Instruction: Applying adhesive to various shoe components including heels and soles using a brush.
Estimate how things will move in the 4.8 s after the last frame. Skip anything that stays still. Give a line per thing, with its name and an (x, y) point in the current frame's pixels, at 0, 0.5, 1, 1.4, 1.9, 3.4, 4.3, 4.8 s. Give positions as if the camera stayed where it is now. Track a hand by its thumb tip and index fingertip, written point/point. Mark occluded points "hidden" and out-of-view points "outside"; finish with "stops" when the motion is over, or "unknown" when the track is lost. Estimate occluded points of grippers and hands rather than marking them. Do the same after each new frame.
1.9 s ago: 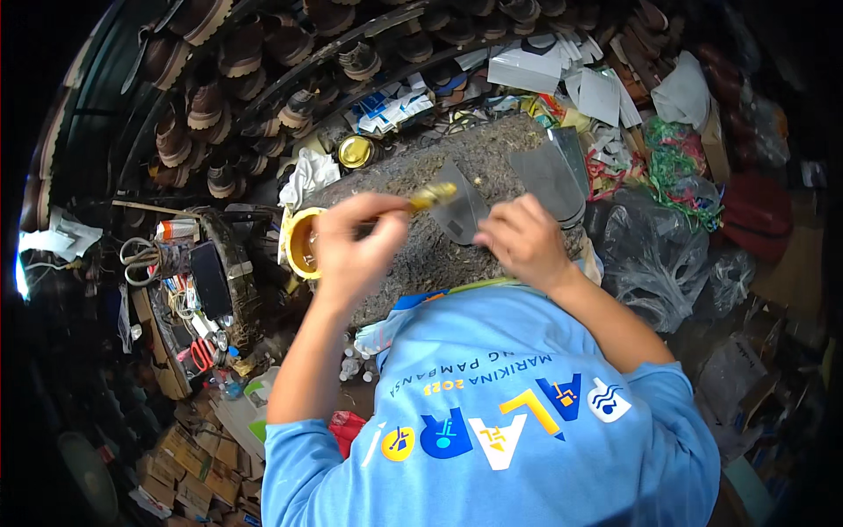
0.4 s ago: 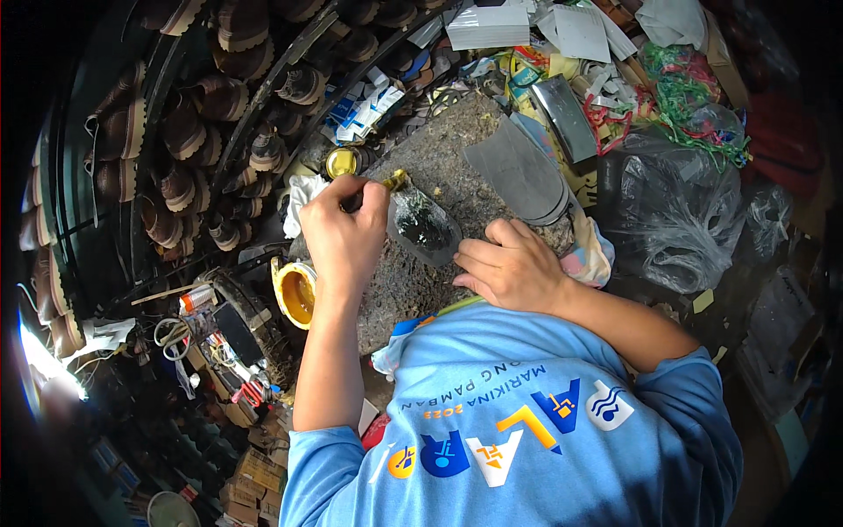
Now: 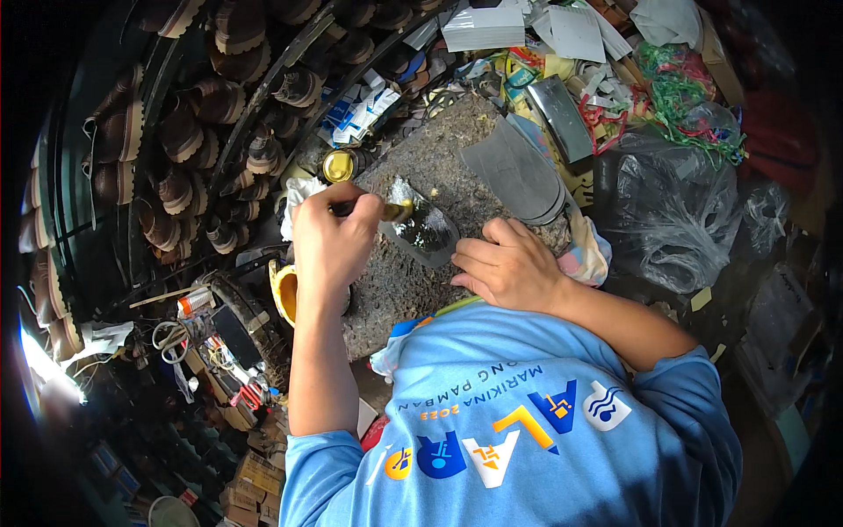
yellow-handled glue brush: (373, 209) (421, 263) (411, 238) (420, 265) (414, 280) (363, 220) (351, 282) (409, 285)
left hand: (367, 196)/(363, 201) (412, 262)/(414, 255) (398, 258)/(402, 250) (404, 281)/(407, 272) (405, 289)/(409, 279) (355, 223)/(356, 217) (346, 294)/(348, 283) (413, 297)/(412, 288)
right hand: (462, 283)/(463, 263) (467, 280)/(475, 265) (478, 264)/(491, 257) (481, 256)/(492, 251) (485, 249)/(492, 245) (486, 249)/(490, 241) (474, 262)/(478, 189) (477, 242)/(460, 215)

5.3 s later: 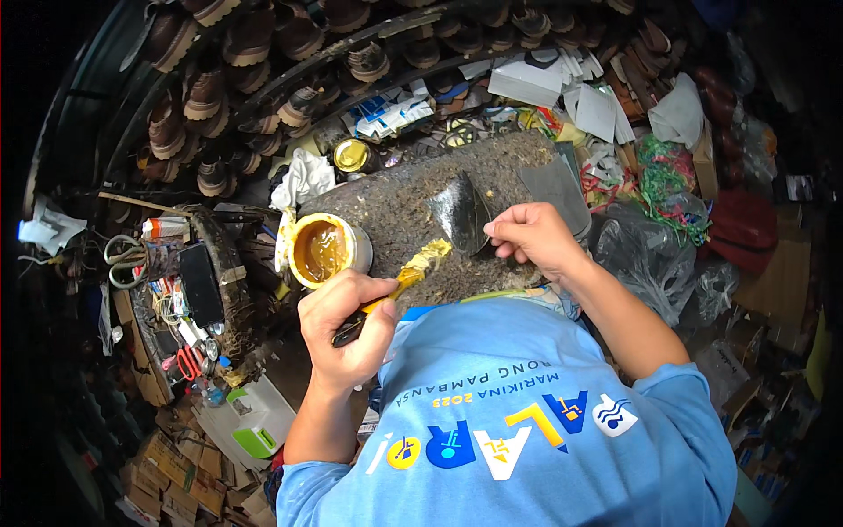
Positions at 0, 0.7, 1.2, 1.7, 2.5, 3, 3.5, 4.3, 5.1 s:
yellow-handled glue brush: (396, 287) (355, 291) (351, 284) (332, 288) (312, 276) (307, 279) (271, 270) (277, 297) (370, 206)
gray heel pad: (460, 213) (464, 211) (476, 134) hidden hidden hidden hidden hidden hidden
gray heel pad: (553, 195) (553, 195) (553, 195) (553, 195) (553, 195) (553, 195) (553, 195) (535, 196) (469, 219)
left hand: (383, 309)/(387, 292) (347, 311)/(345, 297) (346, 296)/(343, 285) (329, 302)/(326, 291) (311, 285)/(307, 277) (306, 286)/(303, 275) (258, 266)/(265, 272) (240, 285)/(254, 291) (314, 215)/(332, 197)
right hand: (489, 226)/(490, 233) (502, 223)/(503, 224) (542, 150)/(484, 108) unknown

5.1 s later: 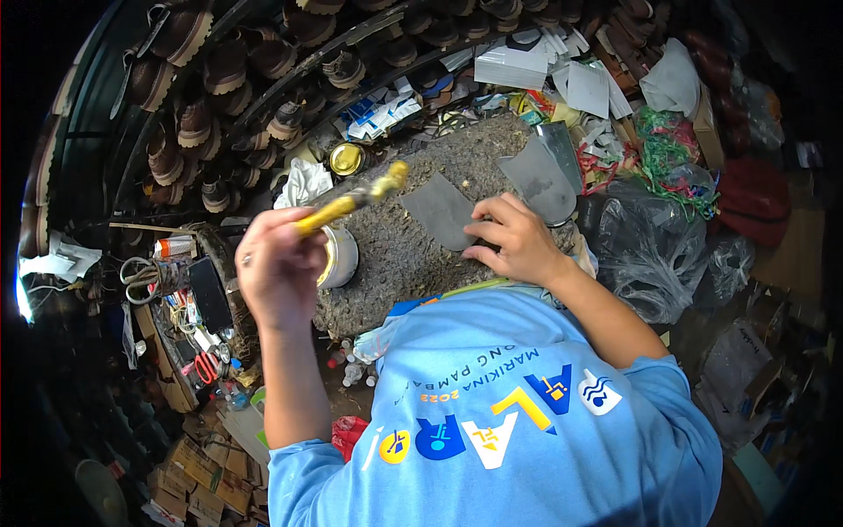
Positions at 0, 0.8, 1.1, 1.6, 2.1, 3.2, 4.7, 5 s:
yellow-handled glue brush: (335, 211) (434, 199) (419, 180) (410, 182) (395, 207) (437, 229) (415, 240) (420, 263)
left hand: (283, 226)/(300, 207) (442, 212)/(434, 215) (418, 179)/(414, 182) (404, 186)/(400, 190) (385, 205)/(383, 210) (437, 234)/(434, 236) (414, 249)/(421, 239) (423, 271)/(429, 259)
right hand: (471, 254)/(473, 233) (474, 265)/(476, 250) (472, 268)/(473, 250) (472, 267)/(475, 253) (474, 265)/(479, 253) (475, 266)/(483, 249) (503, 240)/(505, 229) (494, 242)/(487, 212)

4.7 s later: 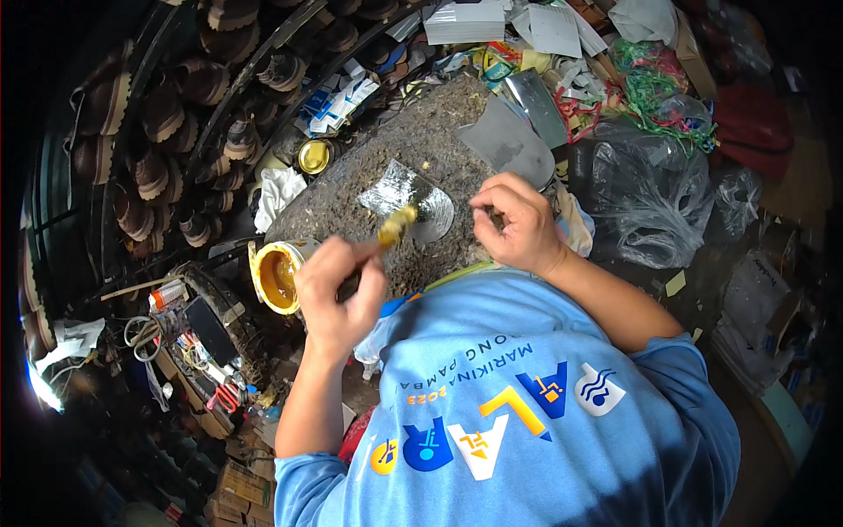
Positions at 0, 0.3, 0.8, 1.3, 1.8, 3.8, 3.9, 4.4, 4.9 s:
yellow-handled glue brush: (378, 245) (390, 267) (405, 263) (392, 241) (339, 223) (361, 234) (372, 228) (378, 283) (297, 283)
gray heel pad: (410, 202) (410, 202) (410, 202) (410, 202) (410, 202) (410, 202) (410, 202) (407, 203) (365, 200)
left hand: (379, 255)/(385, 242) (395, 275)/(398, 261) (392, 283)/(395, 274) (383, 255)/(383, 250) (347, 238)/(347, 232) (354, 246)/(359, 240) (362, 234)/(367, 229) (315, 287)/(339, 278) (270, 312)/(276, 289)
right hand: (481, 217)/(481, 205) (473, 220)/(459, 189) (467, 222)/(455, 185) (469, 223)/(451, 191) (464, 218)/(444, 181) (456, 205)/(459, 204) (451, 206)/(456, 205) (450, 202)/(454, 205) (424, 165)/(422, 169)

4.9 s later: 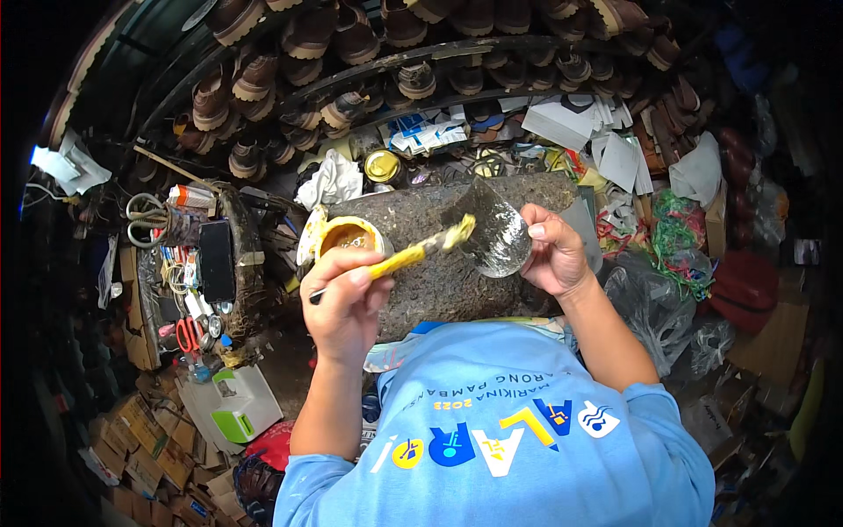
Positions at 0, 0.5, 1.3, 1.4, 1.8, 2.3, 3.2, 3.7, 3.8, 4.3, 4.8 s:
yellow-handled glue brush: (399, 261) (435, 322) (361, 315) (354, 318) (331, 310) (325, 316) (311, 316) (303, 270) (317, 269) (283, 250) (317, 310)
gray heel pad: (490, 228) (498, 209) hidden hidden hidden hidden hidden hidden hidden hidden hidden
left hand: (356, 273)/(370, 256) (421, 335)/(434, 318) (336, 335)/(349, 310) (330, 335)/(341, 313) (312, 321)/(321, 309) (307, 323)/(314, 312) (280, 331)/(290, 313) (288, 263)/(297, 271) (307, 261)/(307, 271) (246, 253)/(256, 263) (286, 281)/(301, 296)
right hand: (534, 226)/(529, 228) (549, 210)/(547, 216) unknown

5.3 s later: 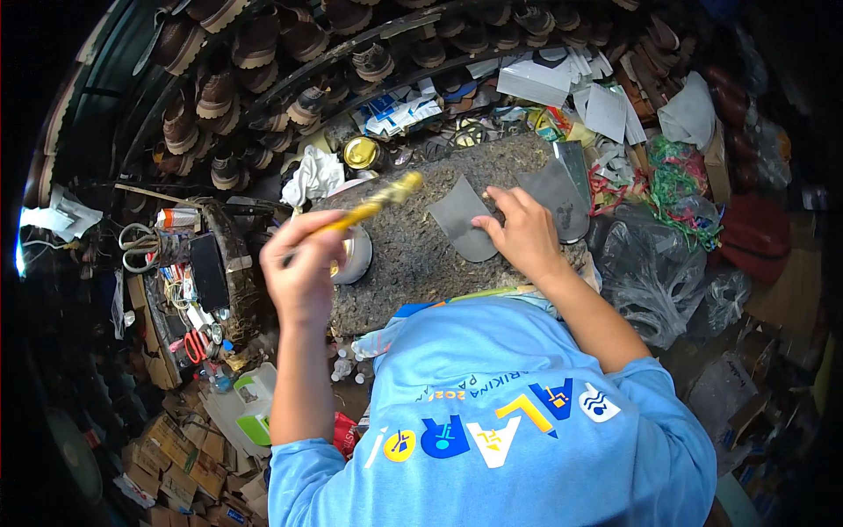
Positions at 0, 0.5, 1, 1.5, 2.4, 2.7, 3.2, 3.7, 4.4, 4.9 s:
yellow-handled glue brush: (358, 215) (453, 219) (474, 220) (447, 185) (422, 208) (418, 215) (451, 237) (471, 252) (474, 227) (461, 269)
left hand: (323, 236)/(333, 221) (462, 231)/(452, 227) (475, 223)/(468, 223) (443, 177)/(436, 178) (412, 215)/(413, 218) (412, 223)/(412, 225) (452, 231)/(449, 231) (466, 263)/(465, 255) (471, 239)/(473, 233) (456, 278)/(459, 270)
right hand: (480, 222)/(489, 199) (490, 278)/(495, 258) (484, 278)/(494, 265) (482, 278)/(491, 266) (484, 277)/(491, 262) (485, 276)/(492, 263) (485, 277)/(494, 262) (513, 258)/(523, 255) (529, 243)/(532, 251) (532, 242)/(534, 250)

